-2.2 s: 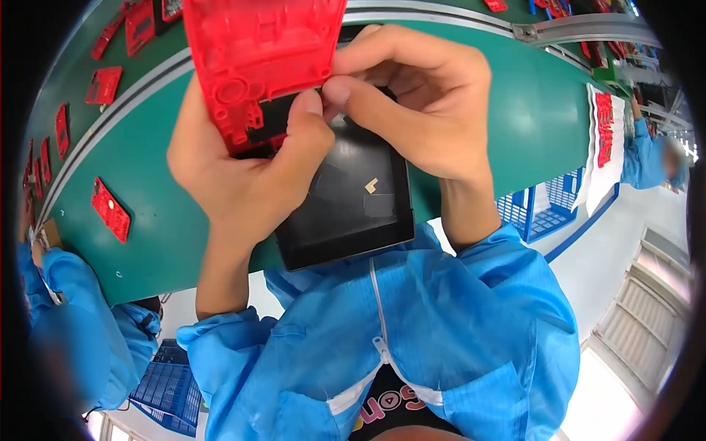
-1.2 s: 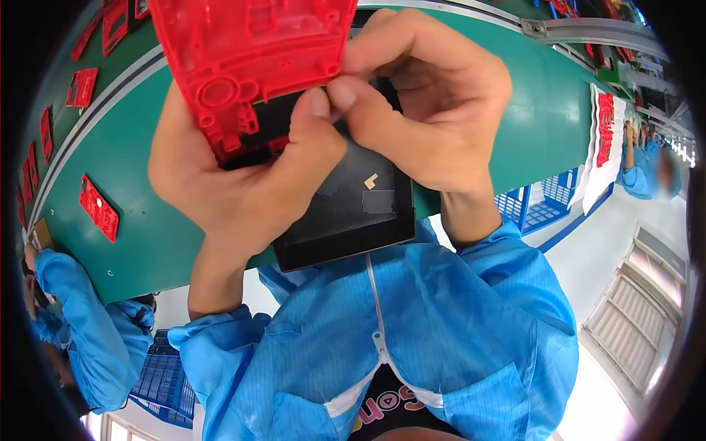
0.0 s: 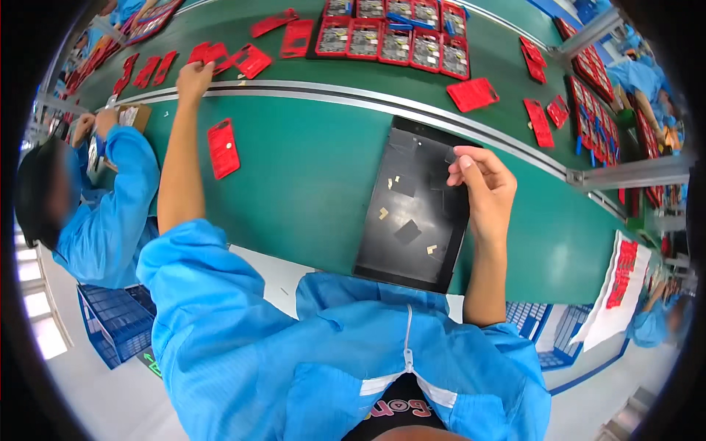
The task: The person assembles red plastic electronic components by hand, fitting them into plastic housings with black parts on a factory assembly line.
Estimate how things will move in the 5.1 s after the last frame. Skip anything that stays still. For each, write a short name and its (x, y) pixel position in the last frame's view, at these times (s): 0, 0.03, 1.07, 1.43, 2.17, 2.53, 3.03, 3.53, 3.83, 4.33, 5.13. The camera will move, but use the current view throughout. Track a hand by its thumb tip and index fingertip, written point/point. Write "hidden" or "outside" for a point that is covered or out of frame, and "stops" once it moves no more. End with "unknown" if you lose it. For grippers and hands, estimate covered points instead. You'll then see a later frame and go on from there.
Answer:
red plastic housing: (223, 149) (223, 149) (334, 94) (425, 111) (442, 139) (441, 129) (453, 127) (457, 130) (456, 127) (436, 135) (465, 47)
black antenna sticker: (407, 233) (407, 233) (432, 196) (473, 161) (497, 148) (464, 150) (452, 147) (452, 151) (450, 147) (439, 155) (460, 52)
left hand: (209, 64)/(199, 69) (204, 68)/(192, 70) (319, 78)/(326, 72) (402, 109)/(409, 95) (427, 154)/(428, 138) (400, 115)/(424, 123) (411, 130)/(422, 121) (409, 132)/(418, 125) (424, 146)/(421, 128) (429, 155)/(428, 133) (405, 113)/(407, 99)
right hand: (458, 158)/(452, 151) (462, 159)/(456, 152) (445, 197)/(439, 190) (468, 177)/(470, 161) (497, 159)/(509, 141) (467, 164)/(471, 148) (455, 156)/(459, 145) (454, 158)/(457, 146) (449, 161)/(455, 143) (434, 168)/(438, 170) (460, 54)/(458, 58)

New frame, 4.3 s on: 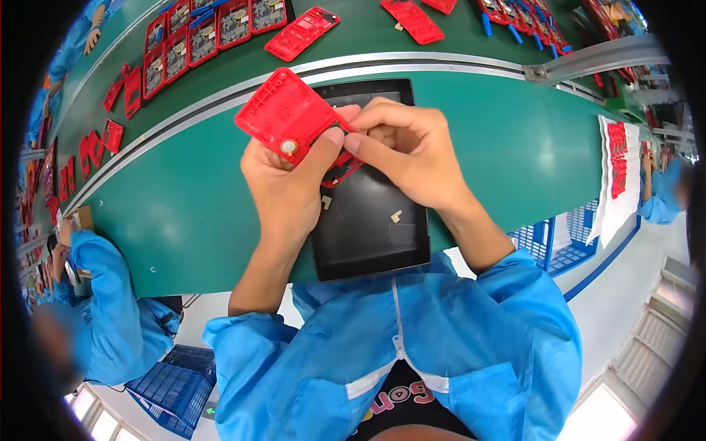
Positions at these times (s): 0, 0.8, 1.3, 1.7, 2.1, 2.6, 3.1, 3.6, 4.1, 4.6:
red plastic housing: (298, 125) outside outside stops
red plastic housing: hidden outside outside outside outside (286, 83) (318, 77) (329, 78) (348, 77) (349, 74)
red plastic housing: (439, 4) (439, 4) outside outside stops
black antenna sticker: (334, 135) outside outside outside outside hidden hidden hidden hidden hidden
black antenna sticker: (342, 161) (342, 161) (342, 161) (342, 161) (342, 161) (342, 161) (370, 146) (369, 117) (370, 87) (369, 94)
left hand: (334, 131)/(323, 104) (284, 94)/(286, 74) (293, 92)/(304, 81) (313, 95)/(321, 87) (309, 99)/(321, 93) (262, 72)/(279, 67) (290, 84)/(296, 72) (289, 87)/(301, 75) (341, 102)/(324, 69) (333, 93)/(318, 61)
right hand: (349, 142)/(354, 142) outside outside outside outside (387, 137)/(380, 118) (379, 160)/(382, 135) (375, 123)/(380, 109) (390, 91)/(389, 79) (388, 93)/(386, 83)

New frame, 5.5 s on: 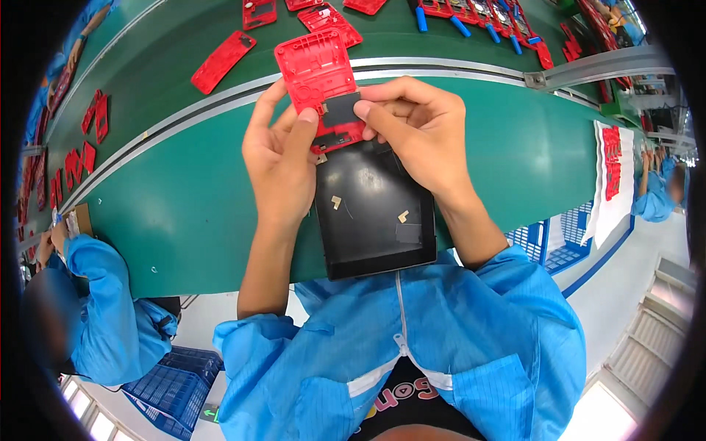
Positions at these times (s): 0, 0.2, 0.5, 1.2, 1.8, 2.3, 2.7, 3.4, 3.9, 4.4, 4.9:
red plastic housing: (321, 92) (316, 90) (294, 103) (295, 106) (374, 29) (339, 9) stops
red plastic housing: (331, 23) (331, 23) (331, 23) (331, 23) (331, 23) (331, 23) (273, 32) (226, 105) (222, 95) (261, 90) (269, 87)
black antenna sticker: (341, 109) (337, 106) (314, 117) (318, 126) (390, 31) (357, 22) (336, 18) stops
black antenna sticker: hidden hidden hidden hidden hidden hidden hidden (377, 131) (359, 114) (329, 105) (325, 99)
left hand: (310, 108)/(294, 75) (307, 110)/(292, 77) (301, 111)/(302, 76) (325, 120)/(320, 97) (310, 104)/(304, 80) (311, 105)/(316, 92) (248, 92)/(267, 100) (278, 97)/(279, 84) (278, 97)/(290, 76) (265, 99)/(298, 81) (297, 106)/(289, 85)
right hand: (360, 108)/(358, 98) (357, 114)/(359, 90) (342, 130)/(331, 97) (339, 136)/(336, 125) (394, 26)/(399, 37) (331, 31)/(346, 24) (279, 65)/(298, 38) (392, 143)/(380, 130) (375, 115)/(361, 87) (358, 105)/(357, 96) (346, 106)/(340, 83)

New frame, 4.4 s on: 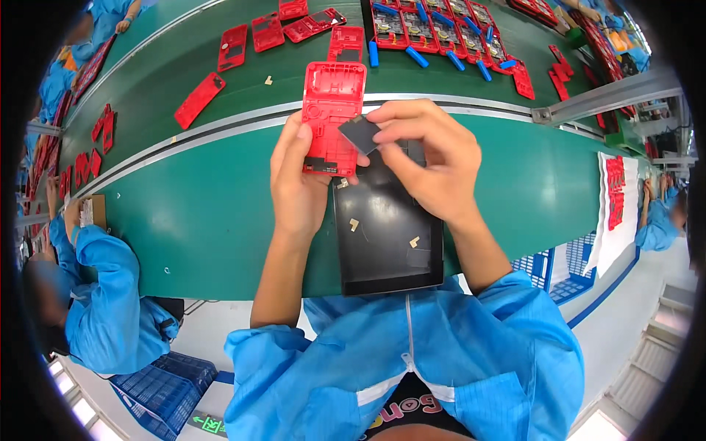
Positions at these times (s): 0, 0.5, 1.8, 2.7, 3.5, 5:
red plastic housing: (332, 118) (327, 114) (311, 127) (261, 76) (192, 94) (192, 94)
red plastic housing: (200, 99) (200, 99) (200, 99) (174, 105) (261, 109) (324, 119)
black antenna sticker: (360, 135) (355, 129) (333, 142) (267, 79) hidden (199, 100)
left hand: (304, 123)/(332, 110) (332, 132)/(324, 112) (339, 134)/(335, 116) (178, 102)/(162, 99) (292, 108)/(275, 98) (316, 133)/(314, 107)
right hand: (384, 136)/(385, 129) (374, 137)/(370, 116) (364, 152)/(360, 131) (271, 74)/(278, 80) (353, 175)/(356, 160) (395, 119)/(389, 103)

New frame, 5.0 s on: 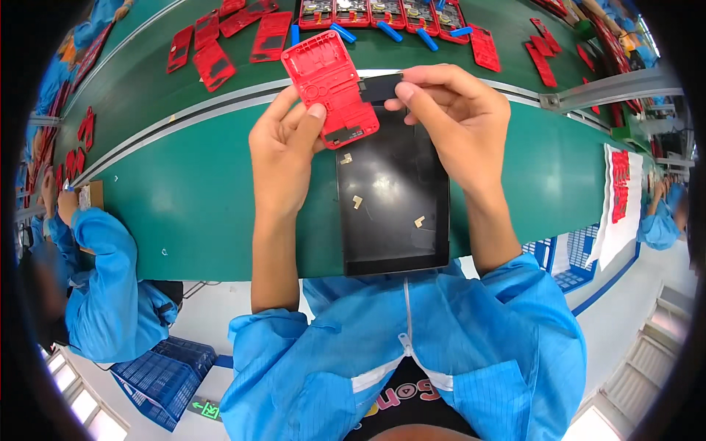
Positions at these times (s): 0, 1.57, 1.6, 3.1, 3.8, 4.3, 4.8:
red plastic housing: (330, 89) (315, 107) (312, 107) (158, 90) (127, 114) stops
red plastic housing: (484, 47) (484, 47) (484, 47) (484, 47) (465, 32) (376, 92) (290, 72)
black antenna sticker: (381, 88) (339, 123) (340, 120) (162, 93) hidden hidden hidden
left hand: (320, 105)/(319, 80) (335, 113)/(325, 89) (336, 111)/(324, 87) (150, 86)/(140, 104) (145, 118)/(150, 123) (373, 70)/(366, 75) (272, 77)/(279, 71)
right hand: (404, 91)/(398, 75) (369, 123)/(362, 104) (365, 125)/(358, 107) (505, 232)/(516, 203) (459, 45)/(476, 34) (396, 132)/(400, 53) (421, 133)/(414, 117)

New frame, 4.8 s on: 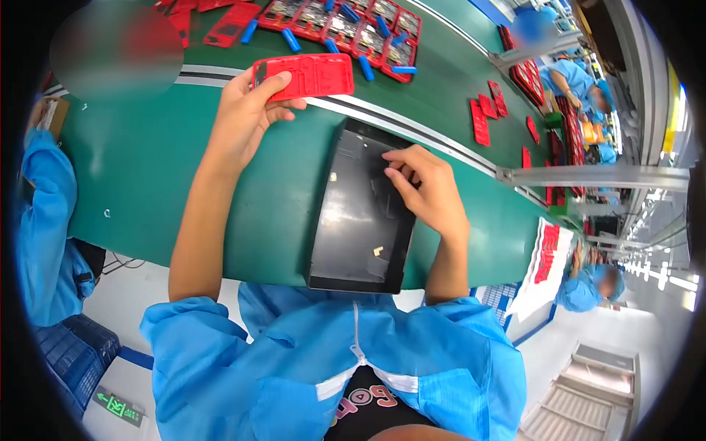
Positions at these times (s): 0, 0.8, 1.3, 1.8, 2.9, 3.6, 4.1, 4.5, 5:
red plastic housing: (303, 77) (316, 82) (326, 81) (333, 84) (340, 89) (320, 115) (314, 107) (272, 42) (273, 42)
red plastic housing: (480, 122) (480, 122) (480, 122) (480, 122) (480, 122) (480, 122) (480, 122) (446, 101) (342, 105)
black antenna sticker: hidden (356, 150) (377, 120) (390, 103) (364, 107) (350, 129) (336, 118) (306, 82) (275, 48)
left hand: (285, 74)/(290, 72) (301, 82)/(323, 69) (312, 88)/(317, 72) (322, 102)/(320, 81) (330, 112)/(327, 87) (333, 119)/(329, 93) (320, 101)/(318, 88) (278, 38)/(259, 37) (337, 91)/(342, 107)
right hand: (390, 173)/(389, 158) (359, 161)/(357, 149) (385, 125)/(383, 104) (390, 109)/(392, 94) (366, 124)/(372, 100) (345, 131)/(346, 133) (362, 121)/(360, 118) (437, 113)/(463, 107) (361, 153)/(383, 104)

